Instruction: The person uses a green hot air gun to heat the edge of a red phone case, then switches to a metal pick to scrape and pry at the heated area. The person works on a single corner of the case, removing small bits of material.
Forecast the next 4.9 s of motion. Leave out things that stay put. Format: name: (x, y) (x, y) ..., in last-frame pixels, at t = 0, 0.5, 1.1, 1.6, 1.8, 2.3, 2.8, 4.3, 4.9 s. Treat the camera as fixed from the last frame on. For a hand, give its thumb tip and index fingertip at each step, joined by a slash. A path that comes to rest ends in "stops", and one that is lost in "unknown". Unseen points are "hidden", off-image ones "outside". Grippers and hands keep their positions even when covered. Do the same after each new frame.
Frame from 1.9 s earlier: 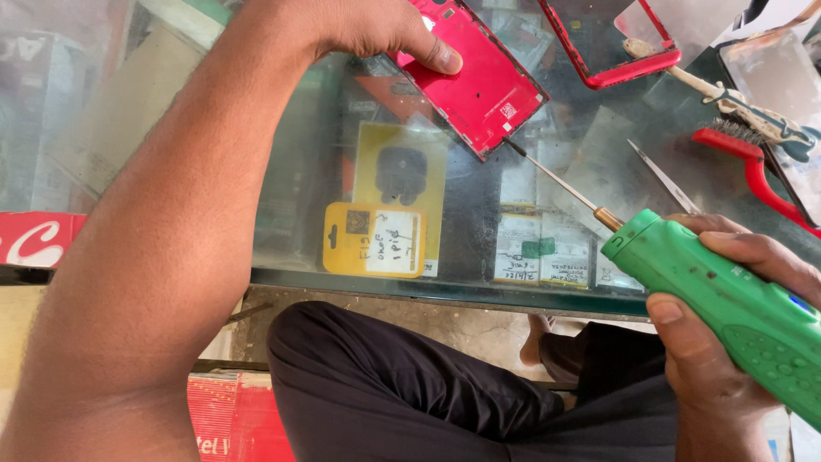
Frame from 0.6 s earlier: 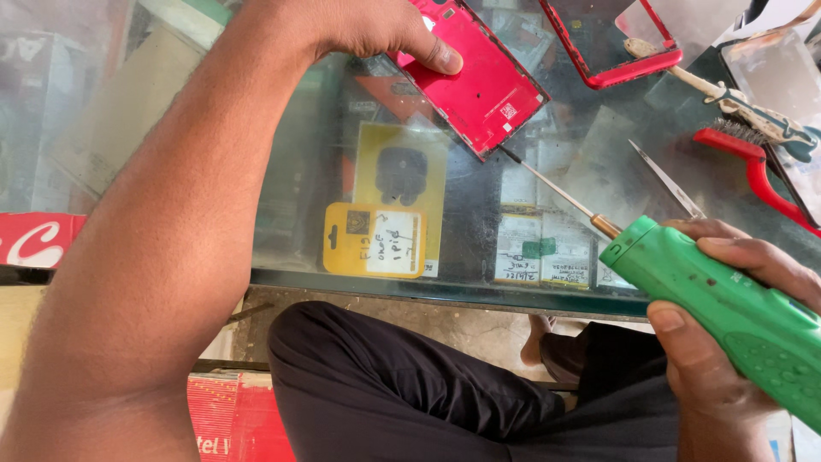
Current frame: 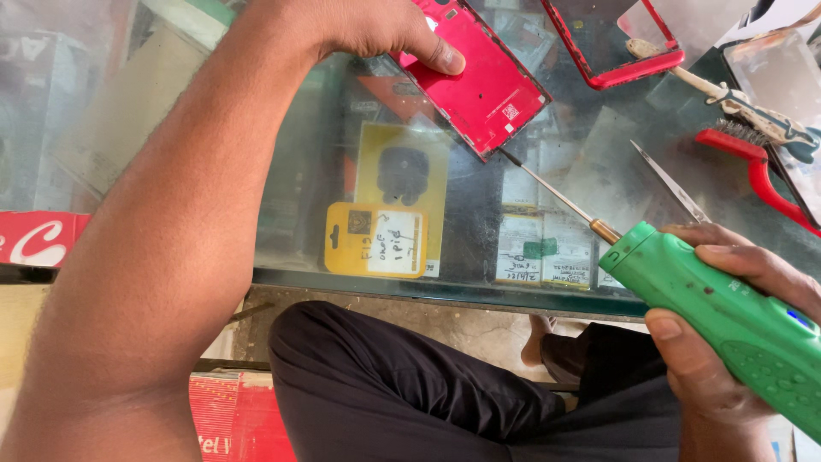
right hand: (650, 302)/(715, 267) (648, 303)/(711, 269) (646, 309)/(712, 266) (657, 311)/(720, 267) (657, 304)/(720, 272) (647, 308)/(709, 267) (637, 304)/(701, 255) (658, 298)/(714, 258) (660, 301)/(716, 258)

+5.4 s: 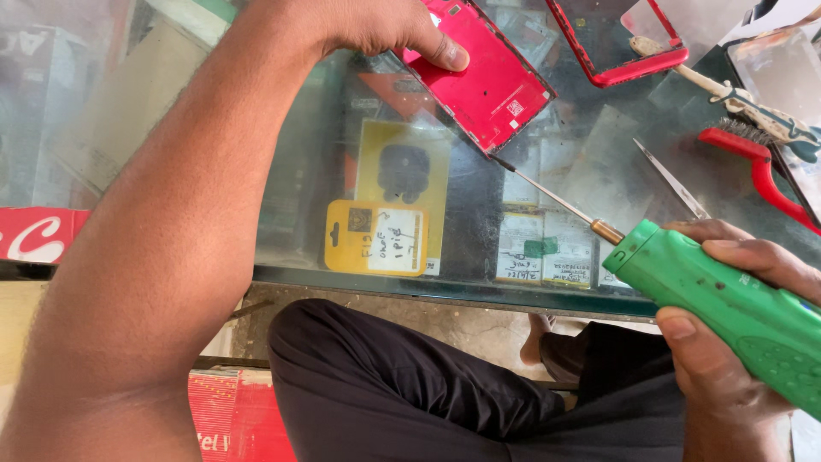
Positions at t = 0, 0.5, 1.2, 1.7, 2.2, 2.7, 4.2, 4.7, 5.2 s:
right hand: (662, 310)/(724, 272) (661, 307)/(720, 269) (663, 308)/(724, 269) (663, 305)/(724, 269) (661, 302)/(725, 266) (663, 302)/(723, 264) (672, 296)/(729, 254) (668, 306)/(727, 268) (669, 302)/(727, 260)

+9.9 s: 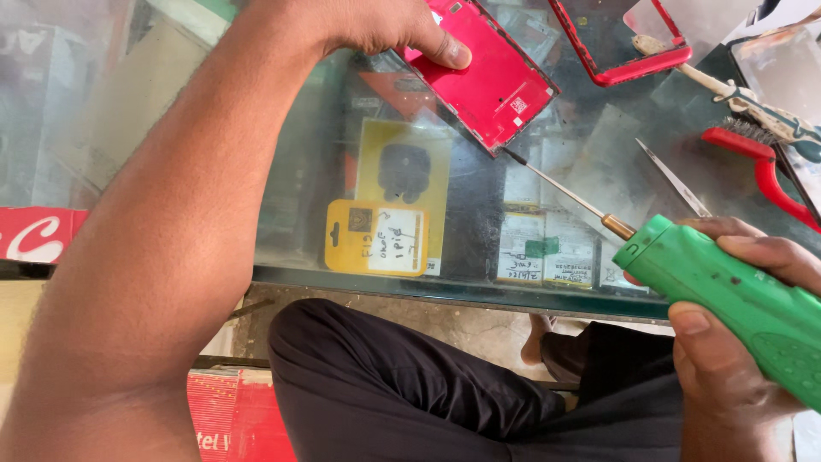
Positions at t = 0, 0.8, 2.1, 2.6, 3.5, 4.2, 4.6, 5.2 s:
left hand: (457, 54)/(431, 31) (455, 56)/(423, 36) (447, 53)/(422, 39) (449, 56)/(408, 39) (448, 64)/(414, 36) stops
right hand: (679, 304)/(728, 261) (674, 298)/(728, 257) (662, 276)/(709, 236) (712, 245)/(735, 189) (672, 271)/(734, 231) (668, 275)/(733, 236) (668, 273)/(734, 230) (660, 275)/(728, 231)

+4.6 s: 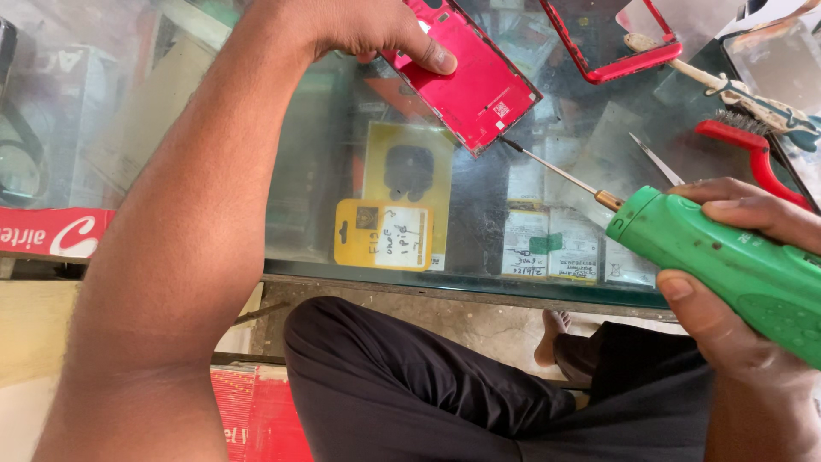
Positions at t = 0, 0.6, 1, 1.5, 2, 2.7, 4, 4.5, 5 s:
right hand: (660, 264)/(723, 219) (652, 265)/(716, 220) (643, 267)/(710, 222) (646, 276)/(728, 221) (653, 274)/(734, 216) (647, 274)/(717, 233) (644, 264)/(719, 186) (676, 273)/(767, 238) (667, 263)/(726, 222)

